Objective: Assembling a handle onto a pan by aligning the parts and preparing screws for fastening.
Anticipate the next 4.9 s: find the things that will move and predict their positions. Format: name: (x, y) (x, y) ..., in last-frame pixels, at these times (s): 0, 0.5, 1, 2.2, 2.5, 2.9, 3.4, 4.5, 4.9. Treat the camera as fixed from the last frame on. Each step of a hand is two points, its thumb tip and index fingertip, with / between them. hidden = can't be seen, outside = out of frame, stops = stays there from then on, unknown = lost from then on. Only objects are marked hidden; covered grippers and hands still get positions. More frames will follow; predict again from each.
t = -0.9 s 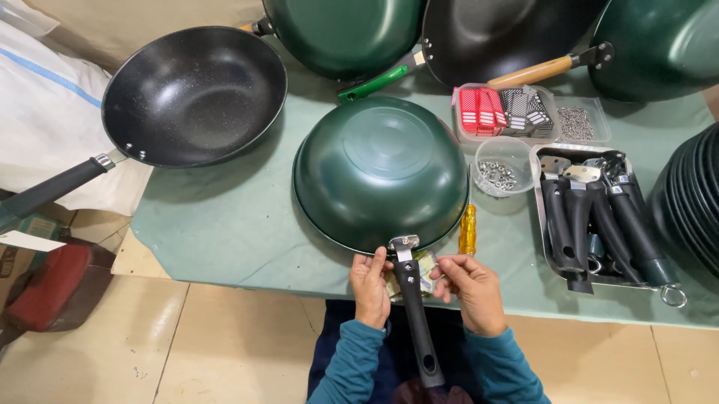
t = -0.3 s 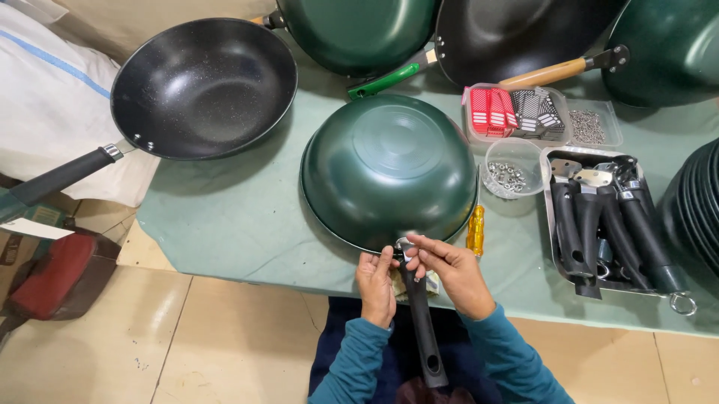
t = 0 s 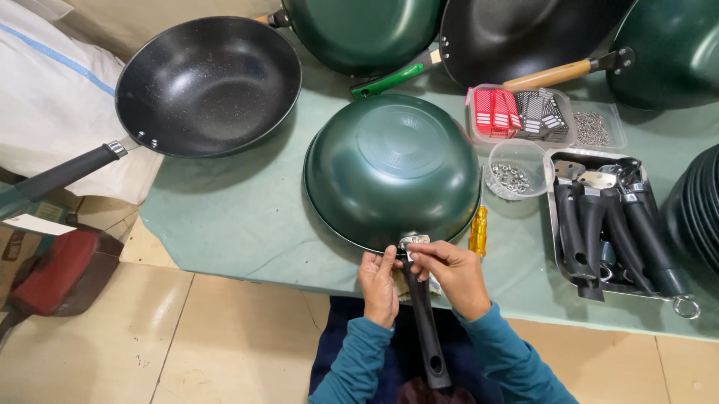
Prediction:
black pan handle with metal bracket: (425, 318) (450, 317) (450, 313) stops
left hand: (392, 247)/(386, 243) (404, 227)/(397, 226) (405, 221)/(396, 218) stops
right hand: (413, 256)/(409, 245) (432, 231)/(420, 223) (422, 225)/(414, 222) (424, 227)/(415, 221) (418, 225)/(418, 221) (419, 224)/(415, 222) (414, 222)/(414, 226) (410, 224)/(417, 226) (412, 228)/(430, 234)

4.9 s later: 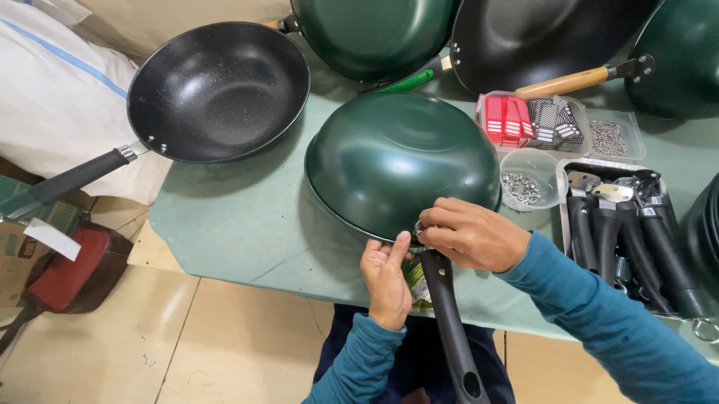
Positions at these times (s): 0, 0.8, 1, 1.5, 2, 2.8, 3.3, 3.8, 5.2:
right hand: (418, 238)/(436, 244) (416, 235)/(423, 233) (415, 234)/(424, 230) (418, 236)/(422, 232) (418, 235)/(426, 232) (414, 241)/(415, 229) (424, 246)/(426, 243) (412, 252)/(421, 248) (431, 244)/(414, 247)

